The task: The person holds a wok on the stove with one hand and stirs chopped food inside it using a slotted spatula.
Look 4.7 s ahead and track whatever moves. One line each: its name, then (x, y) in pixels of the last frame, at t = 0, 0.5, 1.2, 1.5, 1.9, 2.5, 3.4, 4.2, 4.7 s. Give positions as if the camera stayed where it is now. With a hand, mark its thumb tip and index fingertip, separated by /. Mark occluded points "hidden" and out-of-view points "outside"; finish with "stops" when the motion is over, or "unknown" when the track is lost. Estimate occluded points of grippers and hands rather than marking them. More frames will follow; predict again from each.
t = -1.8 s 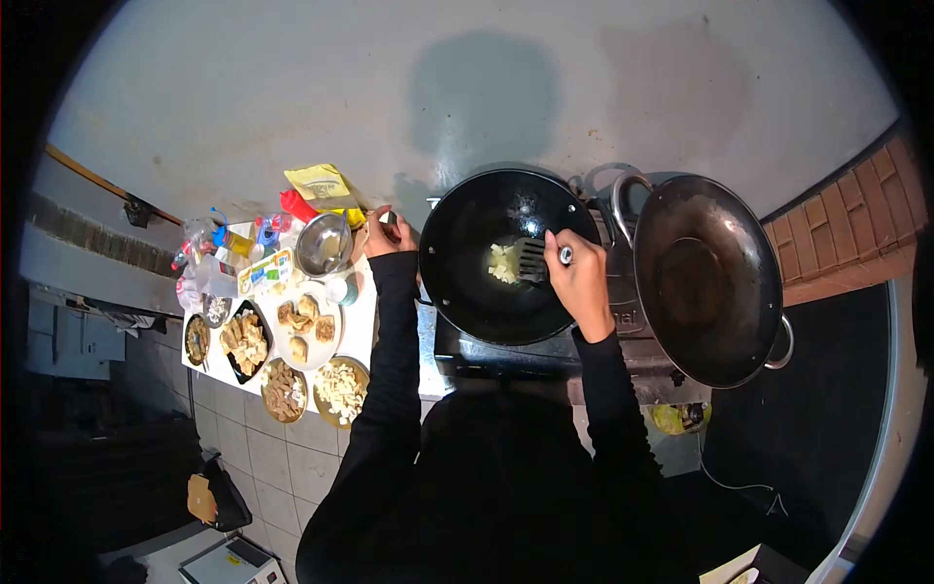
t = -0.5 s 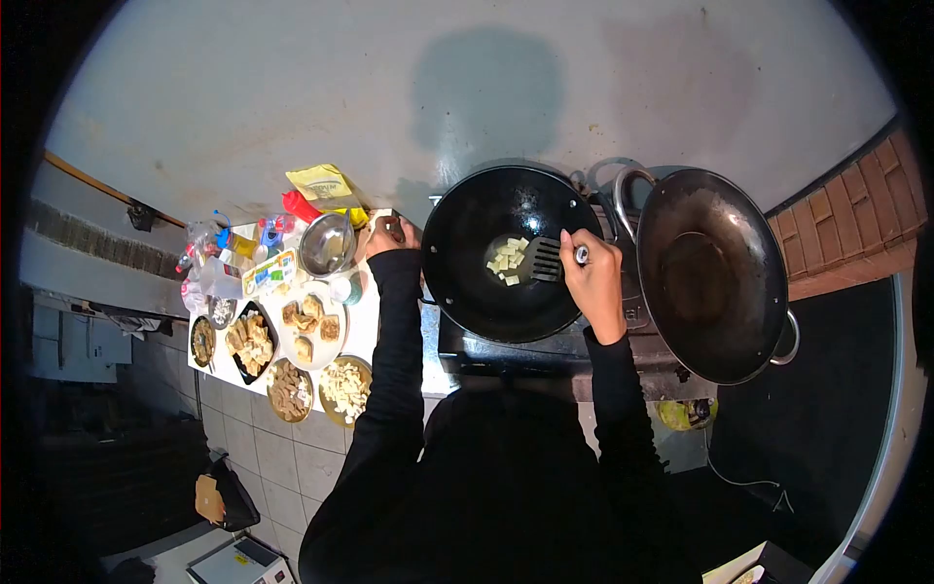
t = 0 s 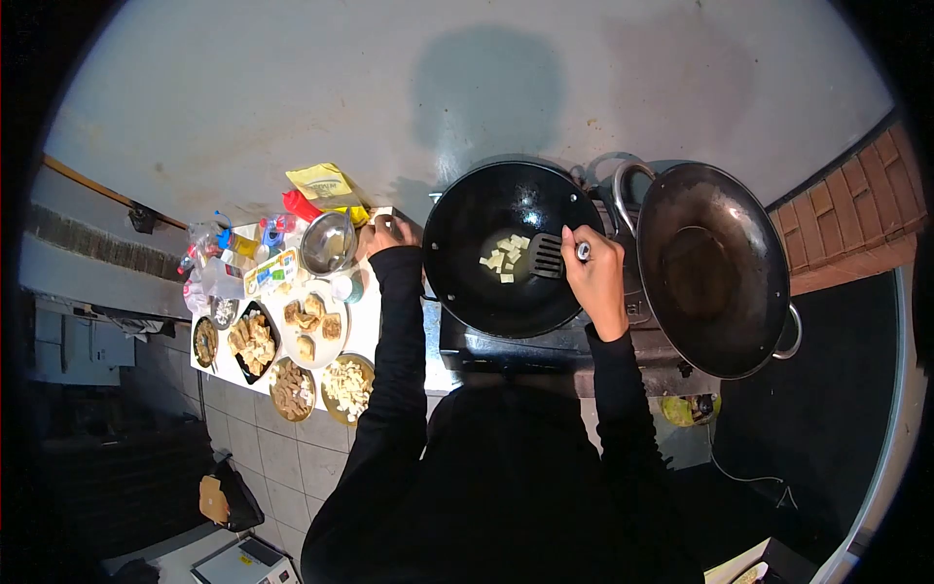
black slotted spatula: (559, 254) (559, 253) (554, 256) (560, 247) (560, 248) (541, 256) (540, 248) (547, 244) (536, 248)
left hand: (399, 216)/(389, 214) (401, 214)/(390, 216) (398, 220)/(389, 216) (403, 220)/(397, 226) (407, 219)/(402, 230) stops
right hand: (566, 229)/(577, 245) (564, 228)/(576, 243) (558, 231)/(573, 247) (564, 225)/(577, 240) (565, 223)/(577, 241) (547, 228)/(559, 240) stops

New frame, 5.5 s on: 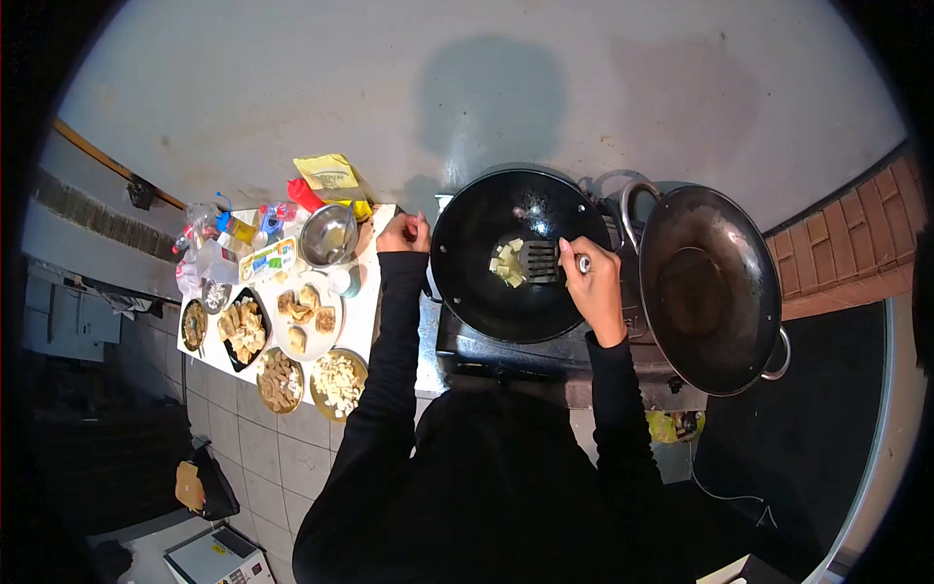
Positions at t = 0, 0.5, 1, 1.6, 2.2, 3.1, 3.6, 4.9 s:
black slotted spatula: (555, 261) (569, 279) (558, 286) (567, 287) (552, 265) (556, 255) (550, 248) (563, 250)
left hand: (421, 210)/(414, 223) (392, 323)/(388, 323) (392, 332)/(387, 318) (417, 279)/(412, 278) (429, 269)/(418, 276) stops
right hand: (564, 241)/(575, 255) (589, 259)/(592, 278) (582, 263)/(585, 282) (584, 268)/(590, 284) (559, 237)/(569, 249) (568, 232)/(574, 236) (571, 222)/(575, 228) (570, 224)/(575, 228)

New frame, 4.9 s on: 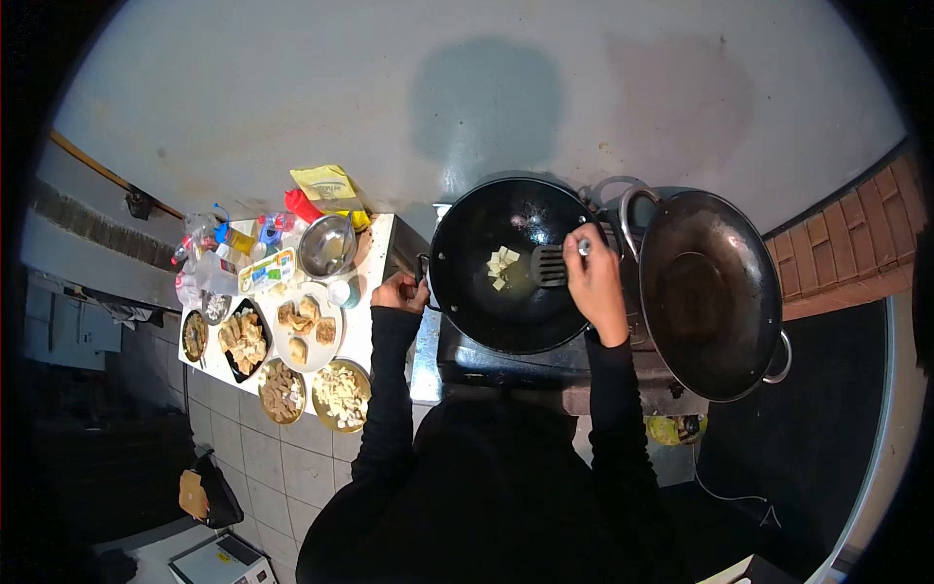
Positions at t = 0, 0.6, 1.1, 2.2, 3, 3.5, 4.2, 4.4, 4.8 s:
black slotted spatula: (562, 261) (553, 252) (546, 255) (532, 271) (533, 275) (533, 277) (546, 268) (563, 262) (536, 269)
right hand: (569, 235)/(574, 240) (567, 236)/(570, 239) (564, 235)/(566, 242) (550, 246)/(552, 251) (545, 254)/(549, 257) (542, 262)/(547, 264) (552, 256)/(559, 256) (564, 243)/(570, 245) (550, 245)/(553, 251)

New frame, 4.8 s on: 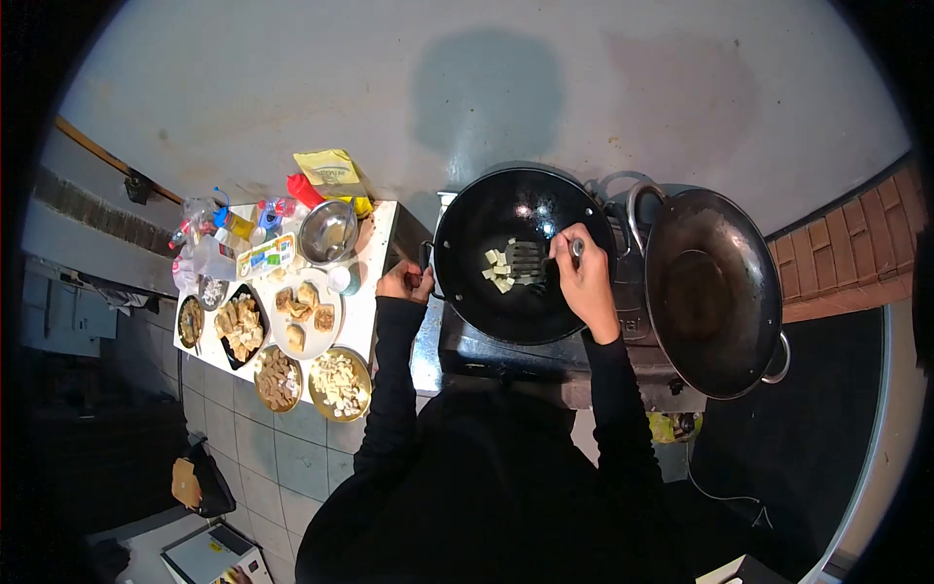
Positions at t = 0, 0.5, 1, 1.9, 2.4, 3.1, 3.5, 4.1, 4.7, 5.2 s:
black slotted spatula: (544, 258) (556, 259) (561, 267) (545, 266) (554, 269) (573, 263) (583, 271) (563, 272) (563, 270) (558, 263)
bunch of pale chopped food cubes: (501, 267) (504, 268) (510, 265) (497, 255) (489, 241) (530, 248) (561, 250) (512, 248) (509, 254) (525, 256)
right hand: (560, 235)/(562, 242) (569, 231)/(573, 237) (570, 238)/(576, 245) (570, 241)/(573, 252) (581, 248)/(583, 258) (582, 247)/(590, 254) (586, 249)/(593, 257) (579, 249)/(583, 259) (575, 243)/(580, 254) (576, 239)/(581, 250)

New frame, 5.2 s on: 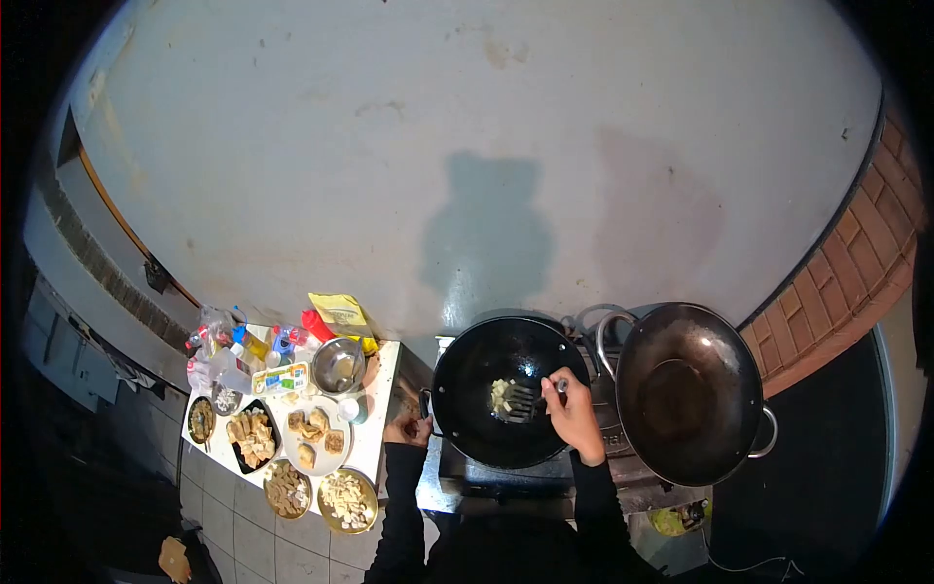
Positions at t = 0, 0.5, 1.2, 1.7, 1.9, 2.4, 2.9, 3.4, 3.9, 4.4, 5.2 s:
black slotted spatula: (534, 399) (541, 402) (535, 400) (539, 400) (554, 403) (545, 403) (540, 406) (570, 427) (544, 413) (534, 405) (522, 393)
bunch of pale chopped food cubes: (504, 397) (498, 401) (500, 399) (500, 402) (501, 403) (501, 404) (498, 406) (503, 411) (491, 406) (489, 398) (460, 403)
right hand: (547, 378)/(553, 385) (555, 378)/(560, 384) (551, 375)/(555, 383) (556, 374)/(561, 381) (560, 374)/(566, 380) (555, 377)/(561, 384) (555, 378)/(559, 386) (583, 404)/(591, 413) (556, 392)/(563, 401) (551, 383)/(555, 392) (535, 389)/(540, 393)

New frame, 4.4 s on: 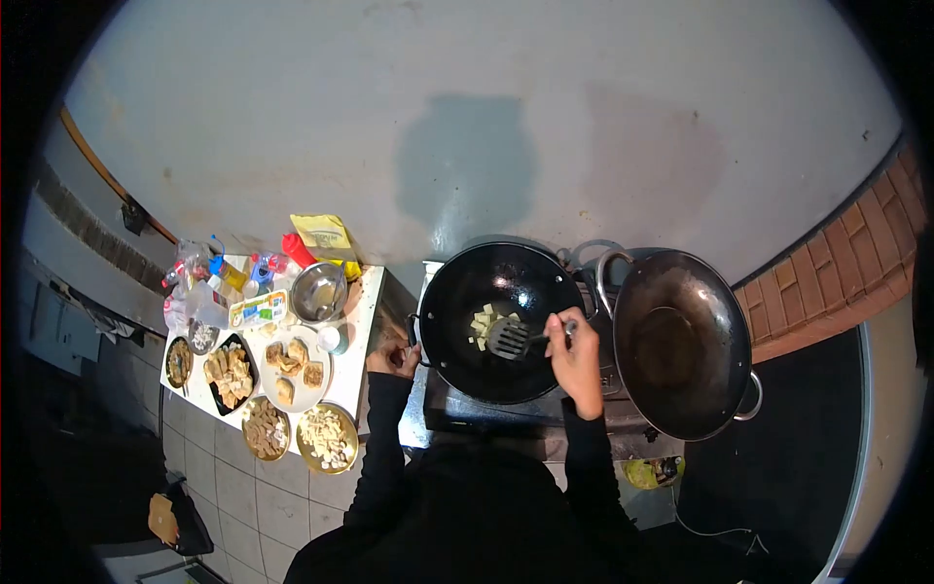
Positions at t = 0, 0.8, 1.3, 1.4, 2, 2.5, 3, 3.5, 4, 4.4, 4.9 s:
black slotted spatula: (531, 337) (523, 322) (520, 335) (518, 337) (549, 327) (500, 322) (503, 321) (515, 314) (570, 318) (506, 316) (497, 312)
bunch of pale chopped food cubes: (486, 326) (458, 329) (470, 335) (466, 335) (485, 334) (456, 326) (456, 323) (462, 317) (527, 325) (462, 322) (449, 313)
right hand: (551, 314)/(554, 325) (538, 318)/(542, 323) (534, 319)/(538, 325) (533, 320)/(537, 326) (562, 294)/(565, 304) (534, 290)/(531, 301) (538, 291)/(535, 300) (555, 289)/(551, 300) (595, 290)/(593, 302) (539, 289)/(537, 299) (535, 289)/(532, 299)

